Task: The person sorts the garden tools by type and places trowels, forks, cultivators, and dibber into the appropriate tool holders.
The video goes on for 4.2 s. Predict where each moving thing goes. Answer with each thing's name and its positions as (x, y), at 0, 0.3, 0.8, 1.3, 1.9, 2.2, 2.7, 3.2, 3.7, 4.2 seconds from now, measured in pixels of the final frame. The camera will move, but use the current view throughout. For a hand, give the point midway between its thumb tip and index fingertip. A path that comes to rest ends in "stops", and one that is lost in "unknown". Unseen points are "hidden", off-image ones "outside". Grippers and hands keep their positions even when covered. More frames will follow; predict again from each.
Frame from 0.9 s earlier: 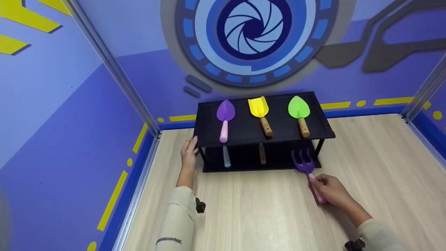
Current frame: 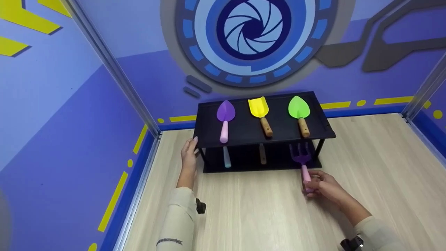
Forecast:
purple garden fork with pink handle: (305, 168) (304, 167) (303, 164) (302, 161) (301, 159) (301, 157) (301, 153) (300, 151) (299, 149) (299, 148)
right hand: (307, 179) (307, 180) (307, 179) (307, 177) (306, 176) (306, 175) (305, 172) stops

